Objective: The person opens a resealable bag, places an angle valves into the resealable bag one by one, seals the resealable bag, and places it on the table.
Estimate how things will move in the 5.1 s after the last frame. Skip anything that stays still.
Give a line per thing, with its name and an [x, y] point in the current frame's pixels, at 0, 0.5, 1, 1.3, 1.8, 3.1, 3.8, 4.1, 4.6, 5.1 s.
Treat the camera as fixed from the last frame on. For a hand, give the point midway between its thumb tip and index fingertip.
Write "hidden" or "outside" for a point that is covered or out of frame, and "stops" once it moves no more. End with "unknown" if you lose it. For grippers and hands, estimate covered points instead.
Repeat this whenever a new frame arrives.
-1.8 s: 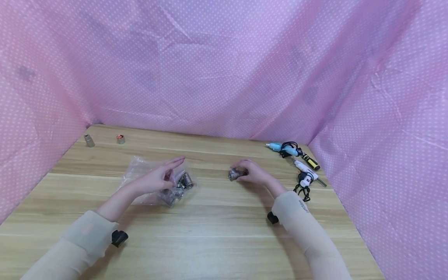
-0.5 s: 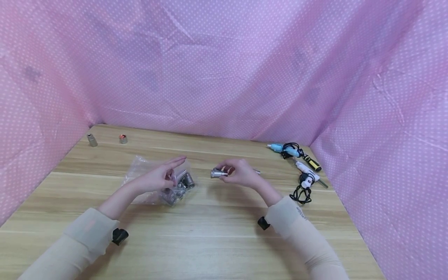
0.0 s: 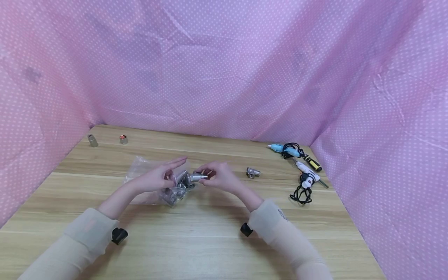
chrome angle valve: [198, 177] [182, 188] [177, 190] hidden hidden hidden hidden hidden hidden hidden
chrome angle valve: [253, 172] [253, 172] [253, 172] [253, 172] [253, 172] [254, 173] [254, 172] [249, 169] [231, 171] [203, 179]
right hand: [195, 178] [177, 188] [177, 191] [182, 187] [210, 175] [251, 174] [251, 173] [246, 171] [228, 174] [199, 182]

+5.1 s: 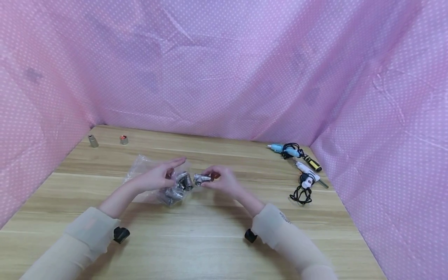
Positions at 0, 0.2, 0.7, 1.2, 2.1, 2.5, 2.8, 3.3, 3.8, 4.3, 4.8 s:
clear resealable plastic bag: [159, 182] [159, 182] [158, 181] [158, 182] [161, 182] [183, 176] [191, 169] [214, 174] [225, 174] [230, 170] [231, 171]
chrome angle valve: [203, 179] [193, 180] [182, 180] [181, 180] hidden hidden hidden hidden hidden hidden hidden
left hand: [177, 171] [178, 171] [179, 171] [178, 171] [178, 172] [180, 167] [182, 150] [201, 149] [205, 164] [207, 145] [206, 149]
right hand: [199, 182] [190, 183] [177, 183] [179, 184] [192, 170] [200, 162] [211, 148] [237, 141] [252, 143] [256, 146] [257, 147]

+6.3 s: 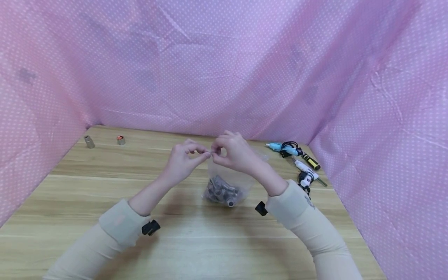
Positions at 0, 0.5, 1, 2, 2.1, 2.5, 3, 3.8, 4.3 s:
clear resealable plastic bag: [229, 178] [229, 178] [229, 177] [220, 173] [219, 173] [218, 172] [214, 170] [213, 169] [219, 165]
left hand: [207, 155] [206, 153] [206, 154] [202, 147] [200, 146] [195, 146] [186, 144] [191, 164] [202, 180]
right hand: [212, 155] [222, 155] [227, 156] [234, 149] [237, 149] [245, 149] [247, 149] [248, 143] [250, 139]

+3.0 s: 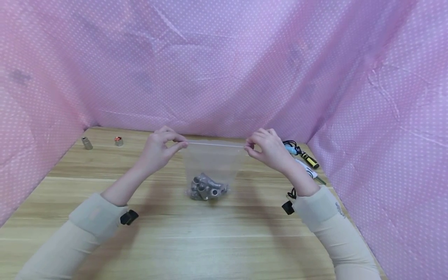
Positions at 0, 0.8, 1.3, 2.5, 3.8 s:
left hand: [183, 144] [189, 164] [201, 180] [191, 185] unknown
right hand: [245, 148] [245, 143] [248, 138] [228, 151] [219, 159]

